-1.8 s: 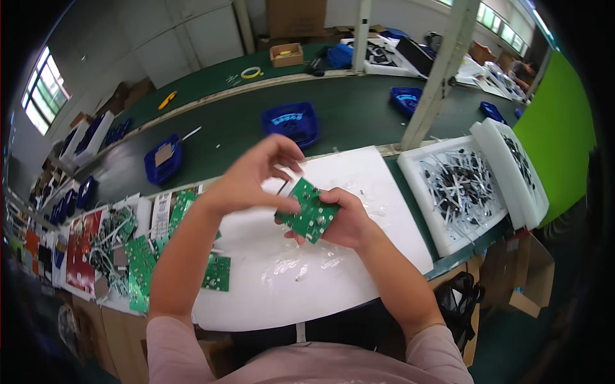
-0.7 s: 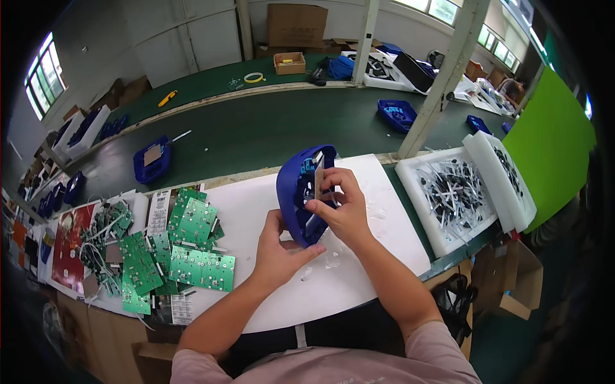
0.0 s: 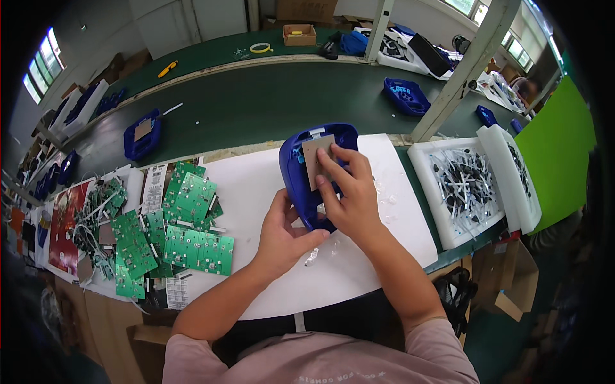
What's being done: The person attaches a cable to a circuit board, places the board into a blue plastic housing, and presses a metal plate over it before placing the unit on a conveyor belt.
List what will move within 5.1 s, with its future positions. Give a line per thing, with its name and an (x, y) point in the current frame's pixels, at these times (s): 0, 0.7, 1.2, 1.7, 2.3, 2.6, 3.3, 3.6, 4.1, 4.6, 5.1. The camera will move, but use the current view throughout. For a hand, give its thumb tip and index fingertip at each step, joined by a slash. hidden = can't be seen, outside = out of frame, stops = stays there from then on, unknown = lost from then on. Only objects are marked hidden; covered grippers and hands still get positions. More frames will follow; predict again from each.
blue plastic housing: (312, 175) (325, 155) (260, 107) (212, 138) stops
green circuit board with tan back: (320, 161) (383, 146) (259, 102) (207, 132) stops
green circuit board with tan back: (214, 253) (214, 253) (214, 253) (215, 260) (205, 259) (185, 277) (233, 281) (217, 251) (279, 205) (266, 206) (270, 212)
green circuit board with tan back: (181, 246) (181, 246) hidden hidden (176, 244) (166, 248) (190, 253) stops
white ribbon cable with black bead: hidden hidden hidden (507, 178) (335, 237) (343, 235) (343, 242) (338, 239) (320, 188) (322, 202) (328, 203)
left hand: (326, 232)/(306, 191) (294, 182)/(285, 161) (239, 115)/(239, 114) (216, 256)/(212, 225) (213, 272)/(194, 253) (176, 277)/(162, 263) (241, 268)/(220, 264) (231, 229)/(213, 227) (297, 200)/(286, 197) (285, 202)/(273, 187) (290, 205)/(282, 191)
right hand: (321, 179)/(322, 153) (335, 165)/(343, 142) (447, 180)/(449, 174) (511, 170)/(509, 162) (323, 237)/(321, 234) (329, 235)/(327, 232) (329, 237)/(327, 235) (323, 238)/(321, 234) (304, 183)/(305, 178) (311, 193)/(308, 194) (310, 203)/(303, 197)

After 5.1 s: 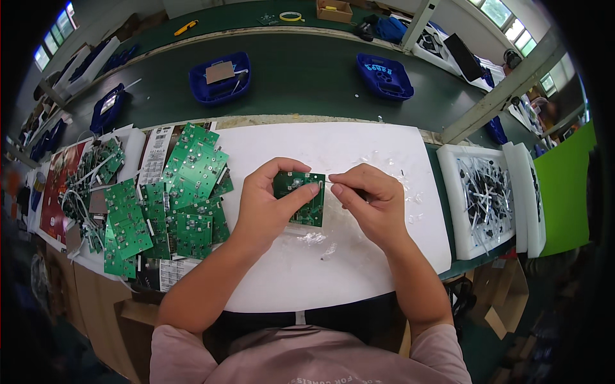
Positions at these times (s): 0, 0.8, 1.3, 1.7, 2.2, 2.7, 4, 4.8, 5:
green circuit board with tan back: (300, 198) (303, 199) (303, 201) (303, 201) (304, 201) (304, 203) (295, 186) (293, 174) (272, 161)
white ribbon cable with black bead: (358, 193) (352, 196) (352, 197) (352, 197) (353, 198) (352, 201) (332, 173) (297, 145) (271, 134)
left hand: (315, 189)/(308, 172) (317, 190)/(310, 175) (317, 190)/(310, 175) (319, 188)/(311, 176) (319, 191)/(311, 176) (318, 194)/(310, 180) (300, 169)/(286, 161) (286, 163)/(274, 159) (264, 151)/(256, 150)
right hand: (337, 189)/(331, 182) (338, 193)/(335, 186) (339, 193)/(336, 186) (338, 193)/(335, 185) (339, 193)/(336, 185) (338, 196)/(334, 188) (336, 193)/(337, 175) (322, 207)/(325, 202) (307, 235)/(305, 235)

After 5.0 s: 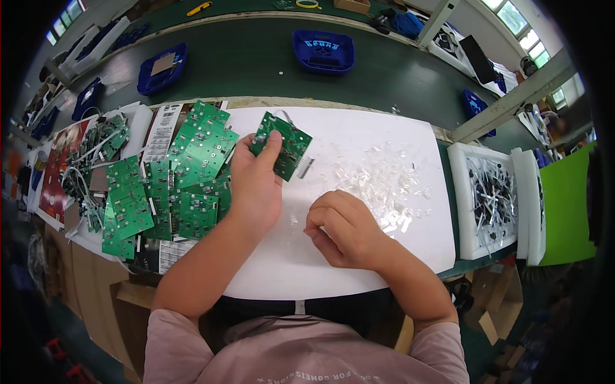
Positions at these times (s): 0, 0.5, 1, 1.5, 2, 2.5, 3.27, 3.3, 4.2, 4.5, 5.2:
blue plastic housing: (323, 52) (323, 52) (323, 52) (304, 46) (324, 63) (366, 146) (363, 150) (364, 149) (301, 56) (285, 56) (285, 56)
green circuit board with tan back: (282, 146) (290, 153) (329, 192) (386, 152) (406, 132) (379, 138) (370, 135) (372, 135) (302, 51) (285, 50) (285, 50)
white ribbon cable with black bead: (285, 117) (300, 126) (363, 183) (322, 188) (378, 166) hidden hidden hidden (343, 64) (325, 59) (325, 59)
left hand: (278, 133)/(268, 133) (281, 138)/(273, 139) (319, 197)/(327, 176) (300, 46)/(285, 37) (313, 82)/(299, 70) (354, 214)/(337, 164) (355, 216)/(343, 160) (355, 216)/(343, 160) (278, 59)/(279, 59) (299, 78)/(297, 65) outside
right hand: (317, 222)/(315, 222) (327, 197)/(332, 190) (379, 149)/(381, 140) (418, 136)/(364, 123) (423, 138)/(398, 117) (361, 151)/(380, 134) (369, 153)/(373, 135) (369, 153)/(373, 134) (401, 141)/(405, 127) (440, 129)/(446, 118) (499, 176)/(506, 170)

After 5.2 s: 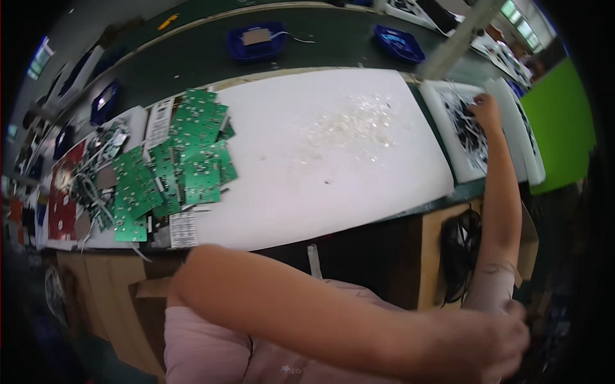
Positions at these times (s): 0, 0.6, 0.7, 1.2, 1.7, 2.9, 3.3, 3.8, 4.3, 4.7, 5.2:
green circuit board with tan back: (202, 182) (202, 182) (202, 182) (198, 190) (288, 134) (285, 142) (283, 143) (284, 146) (284, 150) (265, 129) (269, 126)
white ribbon cable with black bead: (473, 108) (415, 106) (383, 115) (309, 133) (320, 126) (330, 132) (329, 133) (329, 136) (326, 137) (279, 103) (280, 101)
left hand: (466, 343)/(489, 324) (291, 212)/(293, 203) (256, 196)/(256, 187) (205, 194)/(188, 171) (300, 131)/(288, 115) (297, 139)/(283, 125) (297, 134)/(283, 124) (300, 135)/(285, 126) (300, 140)/(282, 129) (269, 111)/(252, 111) (267, 115)/(254, 112)
right hand: (470, 105)/(475, 98) (421, 92)/(405, 87) (390, 100)/(369, 102) (305, 125)/(299, 123) (304, 126)/(304, 123) (315, 136)/(315, 137) (317, 133)/(314, 128) (317, 137)/(315, 131) (315, 140)/(312, 132) (305, 155)/(305, 145) (300, 153)/(303, 146)

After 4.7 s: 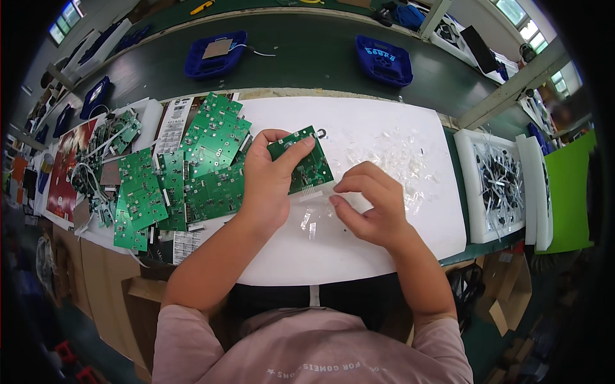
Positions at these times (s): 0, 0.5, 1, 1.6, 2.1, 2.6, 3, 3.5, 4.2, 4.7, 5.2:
blue plastic housing: (383, 60) (383, 60) (383, 60) (383, 60) (340, 53) (380, 98) (382, 140) (383, 140) (395, 147) (324, 61) (247, 48)
green circuit board with tan back: (302, 160) (305, 157) (295, 148) (369, 201) (440, 135) (443, 124) (406, 130) (391, 124) (400, 128) (323, 53) (247, 40)
white ribbon cable with black bead: (322, 133) (320, 130) (310, 116) (398, 238) (427, 168) (444, 178) hidden hidden (454, 189) (368, 63) (285, 35)
left hand: (310, 142)/(290, 136) (306, 145)/(291, 135) (289, 135)/(275, 132) (343, 212)/(363, 180) (316, 62)/(300, 63) (353, 152)/(333, 107) (361, 204)/(346, 153) (363, 204)/(342, 154) (360, 206)/(346, 154) (295, 66)/(297, 67) (257, 109)/(254, 99)
right hand: (338, 198)/(341, 190) (333, 193)/(339, 189) (331, 202)/(335, 199) (378, 161)/(357, 177) (443, 133)/(399, 104) (405, 136)/(415, 120) (372, 144)/(388, 126) (371, 145)/(378, 127) (377, 146)/(379, 133) (382, 152)/(384, 132) (392, 151)/(393, 137)

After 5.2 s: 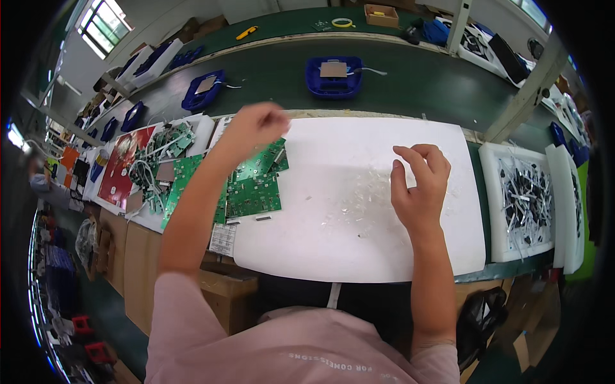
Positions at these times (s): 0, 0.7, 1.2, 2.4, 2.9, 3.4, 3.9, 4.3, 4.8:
green circuit board with tan back: (255, 195) (240, 170) (323, 187) (327, 168) (323, 177) (330, 184) (332, 187) stops
white ribbon cable with black bead: hidden hidden (514, 192) (368, 180) (377, 181) (374, 188) (373, 189) (372, 192) (373, 194)
left hand: (287, 131)/(285, 123) (220, 152)/(220, 139) (314, 162)/(310, 151) (336, 184)/(346, 154) (341, 183)/(342, 163) (340, 189)/(347, 172) (343, 191)/(351, 176) (343, 192)/(350, 178) (343, 193)/(346, 182)
right hand: (400, 165)/(398, 151) (498, 167)/(499, 156) (512, 196)/(511, 188) (356, 169)/(359, 167) (364, 177)/(365, 177) (359, 186)/(361, 189) (362, 192)/(363, 190) stops

